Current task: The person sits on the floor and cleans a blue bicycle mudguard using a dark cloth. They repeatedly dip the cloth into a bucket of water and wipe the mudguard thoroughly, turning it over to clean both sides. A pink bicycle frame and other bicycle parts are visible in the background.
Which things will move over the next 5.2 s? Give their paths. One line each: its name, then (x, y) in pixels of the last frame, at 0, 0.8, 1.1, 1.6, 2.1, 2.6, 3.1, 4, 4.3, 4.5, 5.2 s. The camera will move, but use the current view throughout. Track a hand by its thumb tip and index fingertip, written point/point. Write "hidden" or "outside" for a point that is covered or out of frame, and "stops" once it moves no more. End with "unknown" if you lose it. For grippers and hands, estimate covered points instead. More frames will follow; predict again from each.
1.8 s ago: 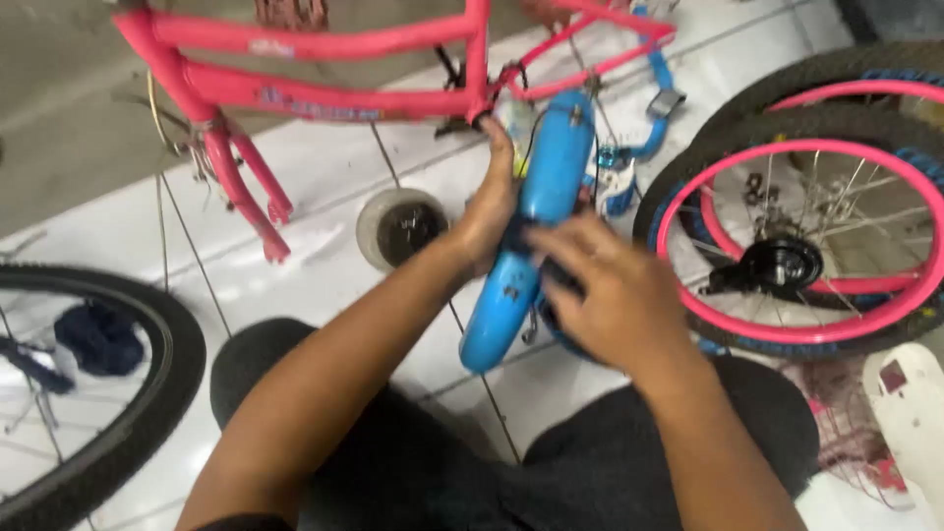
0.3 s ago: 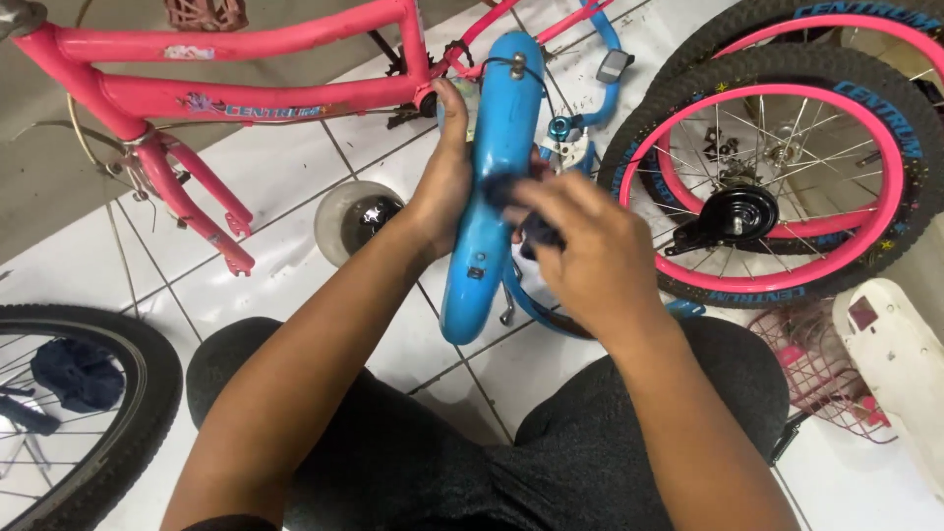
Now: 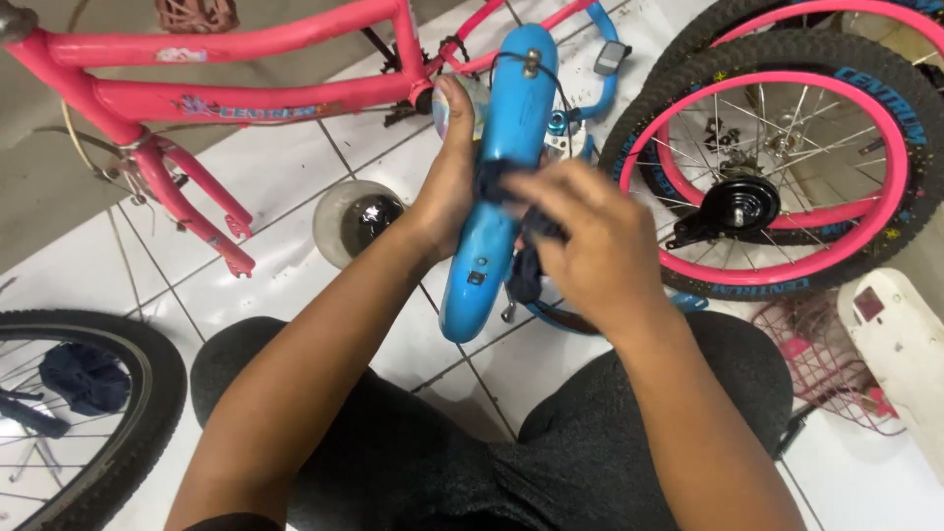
blue bicycle mudguard: (499, 184) (493, 186) (488, 195) (479, 202) (465, 202) (465, 199) (450, 202) (457, 203) (458, 204) (455, 201) (454, 186)
large navy cloth: (528, 229) (569, 162) (543, 197) (543, 166) (492, 214) (525, 204) (514, 199) (516, 206) (512, 204) (499, 213) (475, 244)
left hand: (437, 80)/(542, 160) (433, 92)/(530, 165) (433, 97)/(515, 122) (417, 97)/(514, 175) (410, 84)/(514, 153) (469, 113)/(506, 153) (459, 177)/(487, 166) (461, 160)/(496, 151) (463, 158)/(497, 144) (461, 132)/(495, 130) (488, 137)/(516, 132)
right hand: (528, 213)/(505, 183) (575, 129)/(581, 94) (544, 187)/(515, 158) (540, 158)/(547, 132) (498, 224)/(474, 203) (524, 162)/(534, 144) (518, 154)/(532, 140) (526, 151)/(531, 137) (511, 185)/(512, 168) (490, 212)/(482, 192) (467, 236)/(447, 227)

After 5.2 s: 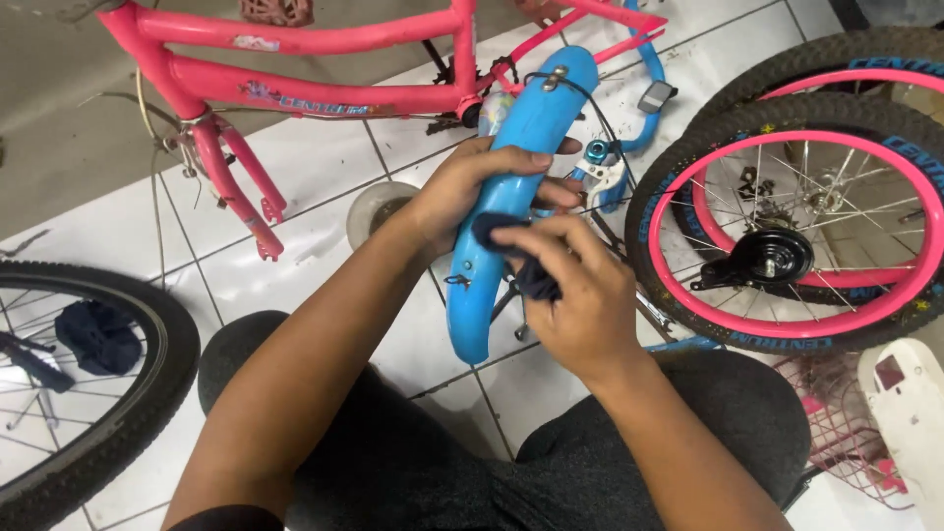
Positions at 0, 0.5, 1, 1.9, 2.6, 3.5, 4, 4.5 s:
blue bicycle mudguard: (506, 199) (494, 195) (466, 166) (440, 125) (414, 129) (395, 129) (422, 145) (457, 137)
large navy cloth: (519, 258) (529, 274) (481, 322) (491, 294) (518, 286) (533, 305) (524, 286) (484, 276)
left hand: (550, 156)/(570, 156) (520, 119)/(565, 111) (487, 66)/(501, 78) (404, 34)/(445, 58) (352, 25)/(396, 37) (323, 33)/(363, 26) (402, 87)/(451, 65) (406, 85)/(512, 98)
right hand: (511, 249)/(495, 238) (539, 267)/(523, 244) (525, 317)/(475, 309) (540, 300)/(479, 272) (557, 294)/(506, 275) (553, 254)/(555, 235) (524, 246)/(525, 230) (501, 291)/(458, 256)

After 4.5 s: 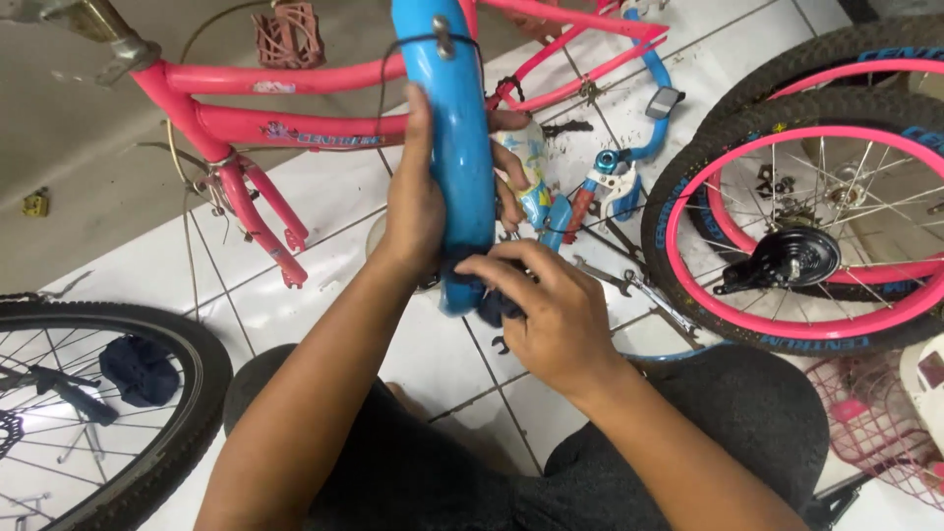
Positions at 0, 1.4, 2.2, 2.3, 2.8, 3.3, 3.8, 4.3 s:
blue bicycle mudguard: (457, 148) (439, 175) (307, 323) (296, 347) (291, 413) (297, 392) (319, 379) (309, 366)
large navy cloth: (487, 283) (534, 251) (443, 266) (436, 287) (451, 313) (436, 300) (474, 272) (474, 272)
small dark wet cloth: (435, 255) (435, 255) (435, 255) (435, 255) (435, 255) (435, 255) (370, 234) (368, 230)
left hand: (405, 99)/(509, 107) (377, 163)/(472, 230) (262, 289)/(344, 293) (252, 293)/(340, 304) (204, 379)/(324, 338) (214, 382)/(341, 353) (255, 373)/(366, 355) (251, 369)/(359, 351)
right hand: (505, 297)/(462, 264) (536, 211)/(546, 189) (444, 262)/(446, 236) (440, 293)/(432, 272) (460, 329)/(447, 320) (458, 309)/(442, 286) (387, 266)/(384, 216) (374, 254)/(392, 244)

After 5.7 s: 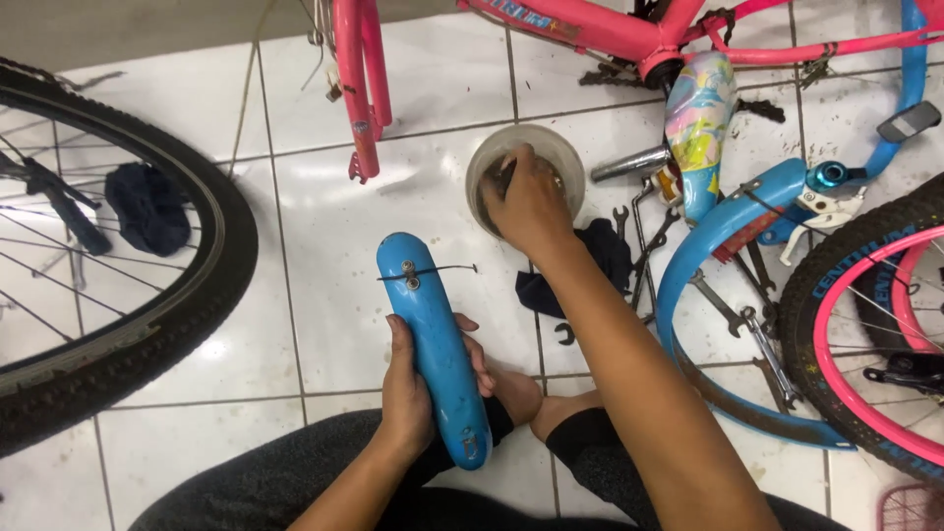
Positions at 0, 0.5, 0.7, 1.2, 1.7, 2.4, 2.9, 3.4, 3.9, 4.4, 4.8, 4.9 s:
blue bicycle mudguard: (435, 347) (442, 351) (439, 354) (436, 354) (435, 355) (430, 353) (420, 344) (414, 343) (422, 341) stops
small dark wet cloth: (504, 177) (499, 187) (504, 195) (503, 195) (516, 186) (502, 190) (507, 185) (542, 184) (519, 195) (520, 208) stops
right hand: (486, 182)/(511, 163) (495, 209)/(502, 173) (489, 196)/(512, 199) (492, 199)/(501, 196) (497, 179)/(500, 206) (473, 176)/(492, 197) (486, 158)/(491, 192) (501, 205)/(529, 166) (482, 206)/(504, 169) (492, 184)/(497, 225) (498, 181)/(493, 219) (501, 179)/(494, 219)

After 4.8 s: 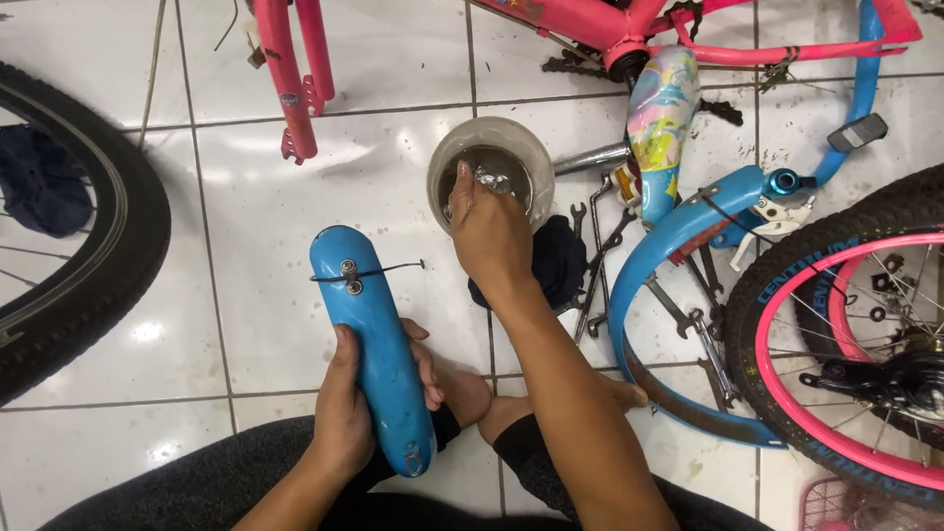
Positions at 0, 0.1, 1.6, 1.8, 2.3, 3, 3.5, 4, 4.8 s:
blue bicycle mudguard: (376, 348) (377, 349) (385, 351) (386, 350) (387, 348) (397, 352) (383, 349) (377, 380) (365, 393)
small dark wet cloth: (487, 204) (491, 200) (495, 169) (497, 173) (496, 177) (491, 177) (524, 152) (372, 236) (378, 249)
left hand: (332, 321)/(424, 330) (334, 322)/(425, 331) (344, 321)/(432, 331) (341, 321)/(433, 334) (343, 323)/(437, 334) (350, 320)/(445, 331) (300, 324)/(428, 300) (288, 345)/(423, 358) (243, 404)/(413, 324)
right hand: (461, 172)/(455, 211) (464, 170)/(456, 211) (479, 169)/(488, 146) (474, 186)/(493, 151) (456, 170)/(469, 163) (470, 146)/(466, 187) (515, 167)/(537, 105) (363, 262)/(332, 235) (361, 268)/(348, 251)

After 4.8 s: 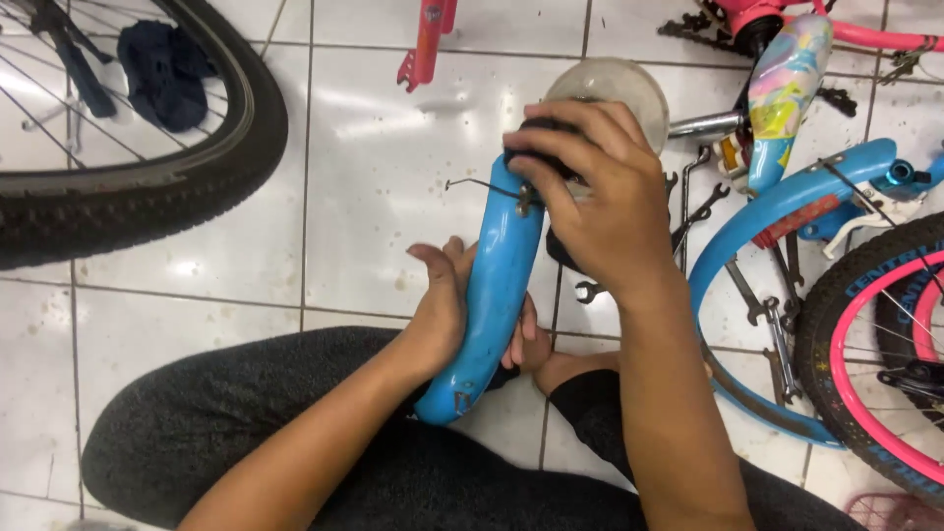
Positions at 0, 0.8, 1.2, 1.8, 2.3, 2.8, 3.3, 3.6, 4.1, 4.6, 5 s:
blue bicycle mudguard: (494, 288) (462, 285) (477, 256) (489, 280) (492, 288) (513, 317) (514, 319) (509, 303) (492, 303) (496, 287) (494, 264)
small dark wet cloth: (540, 148) (462, 249) (478, 296) (487, 265) (530, 230) (558, 222) (532, 266) (532, 261) (525, 232) (531, 243) (525, 284)
left hand: (413, 257)/(529, 246) (348, 223)/(496, 192) (358, 223)/(515, 221) (377, 253)/(531, 220) (376, 254)/(539, 228) (397, 291)/(553, 252) (427, 297)/(541, 273) (464, 253)/(524, 221) (371, 273)/(520, 202) (357, 278)/(524, 202) (370, 235)/(477, 180)
right hand: (517, 166)/(513, 145) (457, 274)/(444, 252) (499, 305)/(465, 319) (502, 281)/(479, 280) (501, 273)/(491, 248) (528, 246)/(518, 226) (522, 284)/(508, 275) (511, 284)/(506, 272) (503, 248)/(501, 239) (516, 257)/(497, 242) (508, 323)/(490, 291)

